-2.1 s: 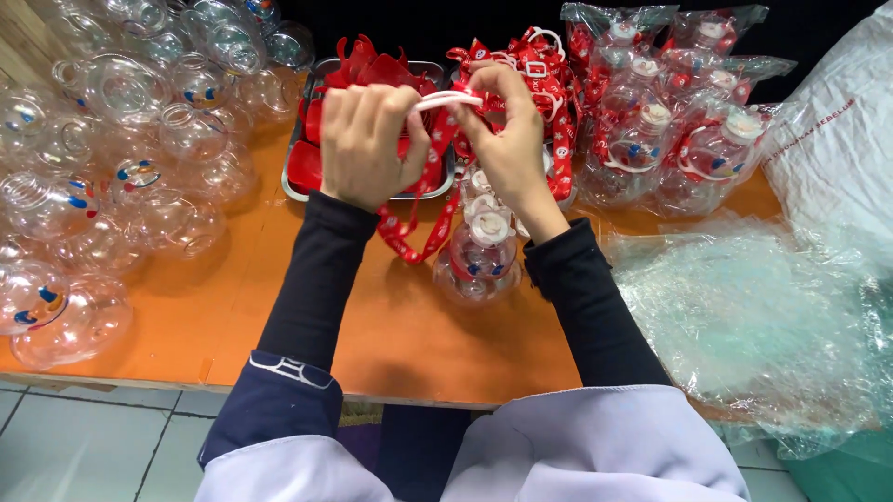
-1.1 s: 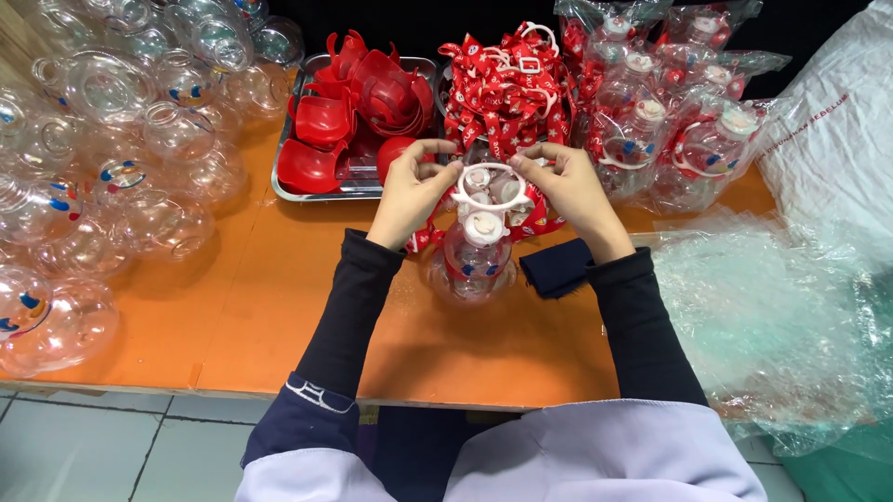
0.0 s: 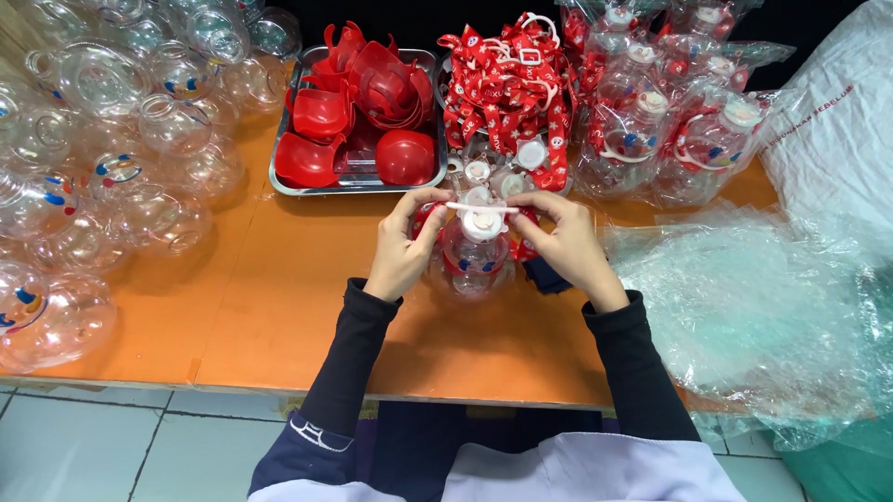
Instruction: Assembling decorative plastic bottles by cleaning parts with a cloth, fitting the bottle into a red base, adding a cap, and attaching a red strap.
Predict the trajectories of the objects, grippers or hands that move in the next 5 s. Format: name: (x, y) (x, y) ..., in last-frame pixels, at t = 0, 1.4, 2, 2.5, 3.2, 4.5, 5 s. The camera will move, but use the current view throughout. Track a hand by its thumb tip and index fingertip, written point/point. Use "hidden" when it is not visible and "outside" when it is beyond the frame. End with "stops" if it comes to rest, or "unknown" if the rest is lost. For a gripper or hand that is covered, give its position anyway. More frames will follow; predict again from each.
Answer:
clear snowman bottle with white crown cap: (474, 254) (474, 251) (431, 238) (417, 240) (437, 260) (497, 264) (498, 270)
red patterned strap with white ring: (481, 226) (498, 246) (516, 223) (493, 223) (505, 242) (470, 263) (466, 257)
left hand: (442, 207)/(449, 194) (498, 282)/(454, 208) (434, 249)/(402, 214) (418, 259)/(382, 213) (450, 294)/(415, 232) (441, 281)/(429, 266) (413, 231)/(388, 220)
right hand: (513, 217)/(504, 202) (525, 248)/(517, 213) (577, 216)/(564, 203) (527, 254)/(525, 209) (532, 175)/(517, 174) (542, 233)/(532, 232) (542, 232)/(533, 230)

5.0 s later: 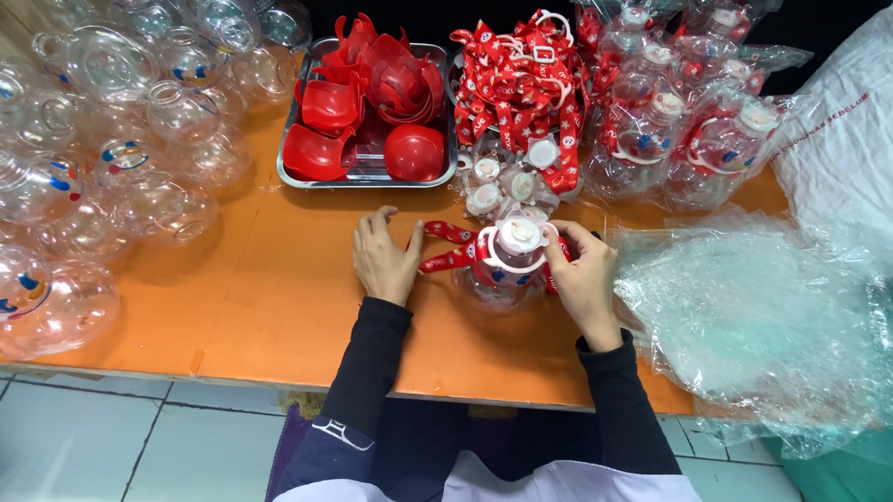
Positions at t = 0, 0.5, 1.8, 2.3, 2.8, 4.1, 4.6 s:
left hand: (418, 224)/(393, 213) (489, 221)/(472, 237) (454, 225)/(449, 252) (462, 233)/(457, 262) (460, 236)/(459, 261) (456, 247)/(486, 227) (487, 260)/(484, 239)
right hand: (550, 229)/(541, 227) (547, 234)/(537, 242) (536, 228)/(538, 240) (536, 241)/(540, 255) (536, 243)/(538, 262) (532, 259)/(530, 241) (531, 277)/(531, 244)

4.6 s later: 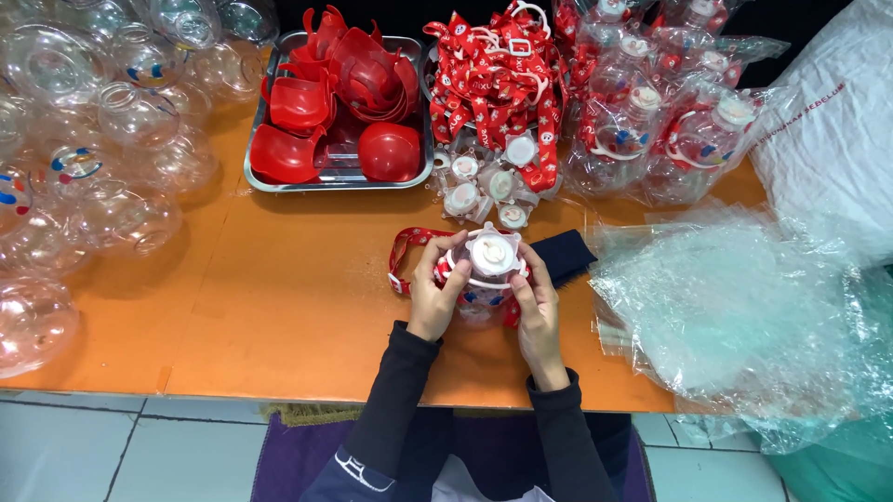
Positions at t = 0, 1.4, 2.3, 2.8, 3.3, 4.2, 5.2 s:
left hand: (468, 262)/(465, 240) (485, 286)/(466, 234) (479, 305)/(459, 228) (476, 302)/(454, 227) (467, 290)/(453, 230) (452, 287)/(450, 232) (456, 291)/(469, 238)
right hand: (514, 278)/(513, 243) (488, 298)/(514, 248) (510, 290)/(523, 252) (517, 297)/(523, 261) (490, 306)/(517, 268) (527, 289)/(518, 271) (471, 306)/(495, 243)

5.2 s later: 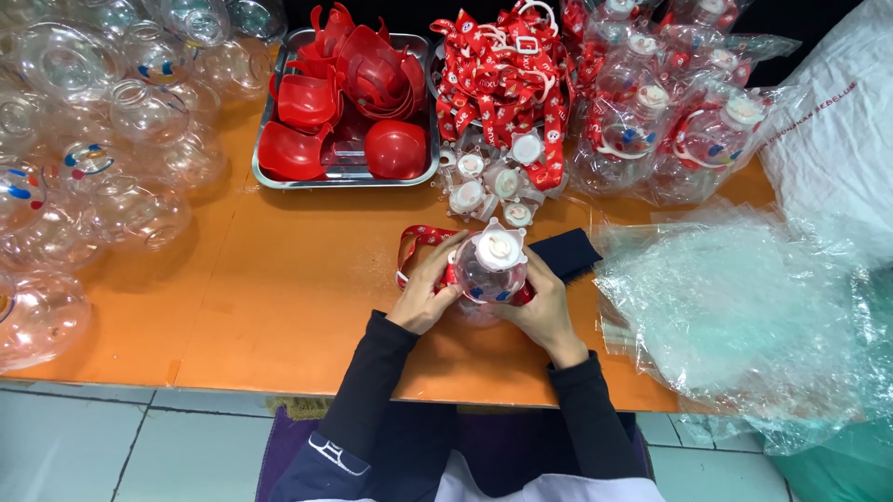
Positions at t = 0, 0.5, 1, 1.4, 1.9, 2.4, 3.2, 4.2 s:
left hand: (462, 290)/(476, 238) (486, 308)/(469, 235) (488, 310)/(472, 245) (490, 304)/(463, 243) (457, 293)/(444, 271) (429, 273)/(428, 298) (409, 272)/(413, 274) (437, 261)/(425, 276)
right hand: (477, 306)/(502, 244) (481, 310)/(521, 236) (486, 316)/(493, 247) (510, 295)/(514, 252) (494, 310)/(513, 255) (481, 309)/(509, 256) (487, 302)/(511, 256) (483, 309)/(509, 256)

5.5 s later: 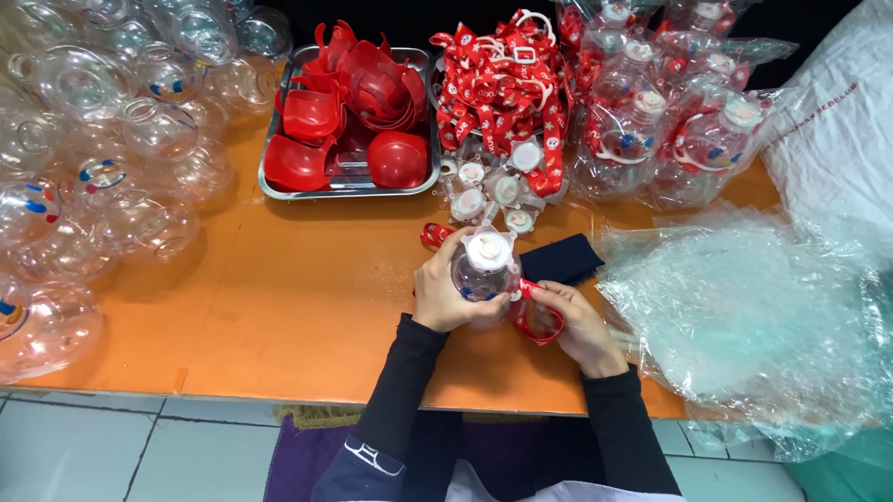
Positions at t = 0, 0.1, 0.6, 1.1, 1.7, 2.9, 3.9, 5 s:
clear snowman bottle with white crown cap: (484, 276) (485, 276) (485, 279) (490, 279) (485, 278) (497, 282) (496, 276) (428, 231)
red patterned strap with white ring: (530, 301) (530, 302) (537, 305) (526, 302) (526, 303) (535, 306) (516, 301) (486, 254)
left hand: (506, 301)/(475, 232) (507, 300)/(476, 231) (508, 303)/(475, 224) (515, 316)/(474, 230) (509, 325)/(480, 241) (517, 332)/(479, 245) (515, 321)/(473, 244) (450, 266)/(406, 214)
right hand: (532, 290)/(539, 306) (538, 286)/(545, 300) (557, 292)/(554, 290) (540, 268)/(530, 266) (523, 267)/(525, 292) (574, 278)/(558, 254) (491, 319)/(540, 246) (486, 311)/(534, 243)

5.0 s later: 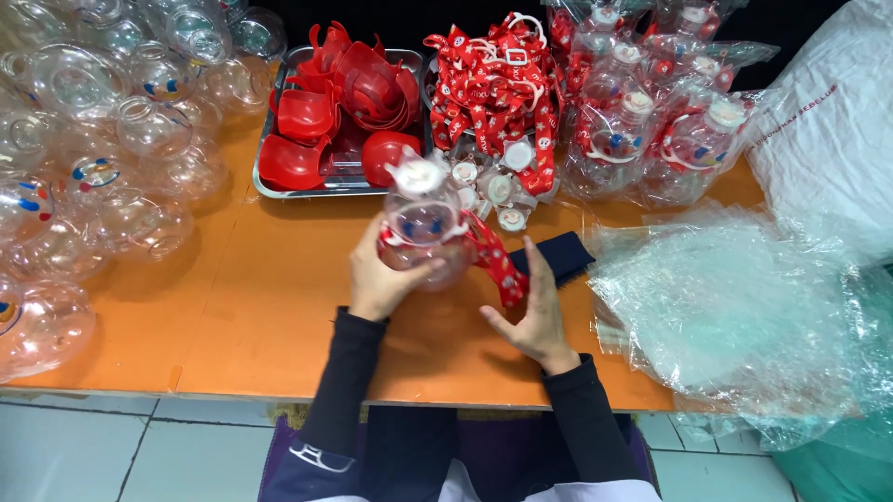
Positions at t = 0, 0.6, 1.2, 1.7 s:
clear snowman bottle with white crown cap: (424, 229) (514, 274) (434, 278) (410, 243)
red patterned strap with white ring: (481, 251) (552, 272) (508, 273) (478, 241)
left hand: (446, 263)/(402, 213) (503, 291)/(513, 252) (411, 301)/(439, 242) (425, 287)/(396, 218)
right hand: (481, 308)/(528, 241) (461, 311)/(516, 234) (451, 270)/(483, 218) (434, 232)/(449, 196)

